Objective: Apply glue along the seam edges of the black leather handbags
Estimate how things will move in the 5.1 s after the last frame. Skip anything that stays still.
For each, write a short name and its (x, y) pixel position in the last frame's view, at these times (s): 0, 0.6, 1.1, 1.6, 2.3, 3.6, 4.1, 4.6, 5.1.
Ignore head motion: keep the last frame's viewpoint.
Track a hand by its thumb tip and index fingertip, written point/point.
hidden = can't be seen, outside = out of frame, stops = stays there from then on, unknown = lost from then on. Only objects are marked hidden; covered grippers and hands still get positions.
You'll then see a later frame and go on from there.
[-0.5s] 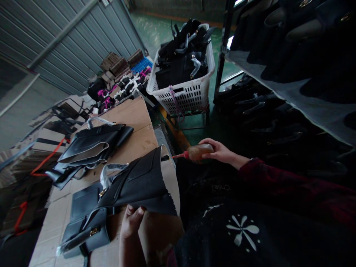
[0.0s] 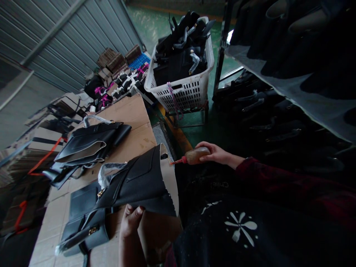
glue squeeze bottle with red nozzle: (195, 156) (200, 168) (200, 160) (204, 177) (206, 170) (196, 153) (202, 164) (196, 152) (201, 164)
black leather handbag: (142, 182) (141, 182) (143, 183) (145, 186) (152, 197) hidden (148, 168) stops
left hand: (141, 207)/(140, 196) (142, 207)/(140, 195) (143, 211)/(143, 203) (144, 216)/(143, 204) (133, 260)/(140, 231) unknown
right hand: (201, 161)/(197, 149) (207, 172)/(201, 161) (205, 166)/(202, 153) (212, 181)/(204, 169) (213, 176)/(207, 162) (200, 157)/(198, 146) (207, 168)/(202, 156) (201, 156)/(198, 145) (207, 168)/(202, 157)

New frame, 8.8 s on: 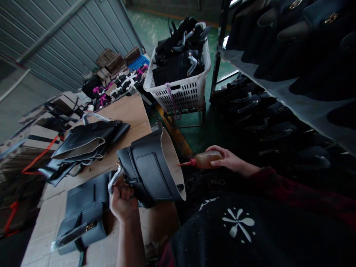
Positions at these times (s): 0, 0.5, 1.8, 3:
glue squeeze bottle with red nozzle: (206, 159) (210, 166) (211, 171) (205, 161)
black leather handbag: (150, 168) (149, 167) (151, 167) (131, 172)
left hand: (116, 183)/(121, 182) (117, 184)/(122, 185) (119, 184)/(123, 182) (117, 204)/(116, 205)
right hand: (210, 164)/(207, 153) (215, 170)/(209, 159) (216, 174)/(211, 162) (209, 165)/(205, 153)

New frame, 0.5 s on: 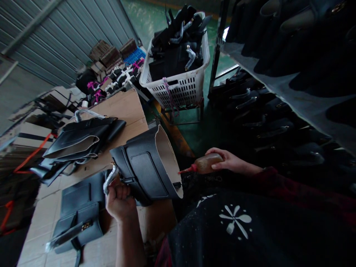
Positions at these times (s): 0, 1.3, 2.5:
black leather handbag: (146, 165) (147, 166) (126, 171)
left hand: (112, 183)/(117, 184) (114, 184)/(118, 182) (112, 205)/(112, 205)
right hand: (212, 168)/(207, 157) (214, 172)/(208, 160) (206, 163)/(203, 151)

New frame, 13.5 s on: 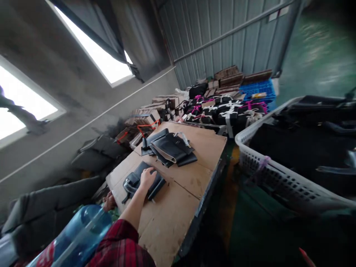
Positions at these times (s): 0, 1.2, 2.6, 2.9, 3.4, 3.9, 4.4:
glue squeeze bottle with red nozzle: hidden outside outside outside (239, 257) (237, 261) (238, 255)
black leather handbag: (144, 182) (149, 184) (179, 207) (181, 209) (179, 206) stops
left hand: (155, 171)/(154, 169) (139, 178)/(137, 181) (164, 181)/(170, 181) (171, 180)/(178, 183) (170, 178)/(178, 179) stops

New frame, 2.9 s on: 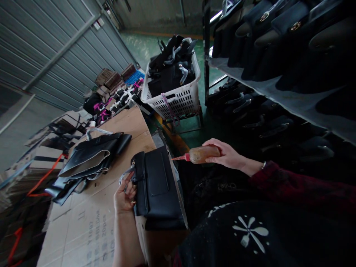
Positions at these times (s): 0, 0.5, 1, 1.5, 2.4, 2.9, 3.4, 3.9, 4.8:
glue squeeze bottle with red nozzle: (202, 154) (198, 152) (200, 156) (199, 154) (200, 164) (203, 178) (206, 188) (205, 180) (210, 173)
black leather handbag: (157, 188) (155, 189) (156, 190) (156, 191) (156, 191) (156, 191) (157, 190) (157, 189) (150, 171)
left hand: (125, 180)/(133, 173) (123, 181)/(131, 172) (124, 181)/(132, 171) (124, 181)/(133, 171) (124, 181)/(134, 171) (124, 180)/(134, 171) (125, 179)/(133, 171) (125, 180)/(133, 171) (108, 174)/(112, 168)
right hand: (205, 160)/(203, 148) (201, 157)/(199, 146) (203, 160)/(201, 151) (202, 159)/(199, 148) (205, 169)/(200, 158) (209, 183)/(202, 170) (214, 195)/(205, 181) (211, 186)/(204, 172) (217, 178)/(210, 165)

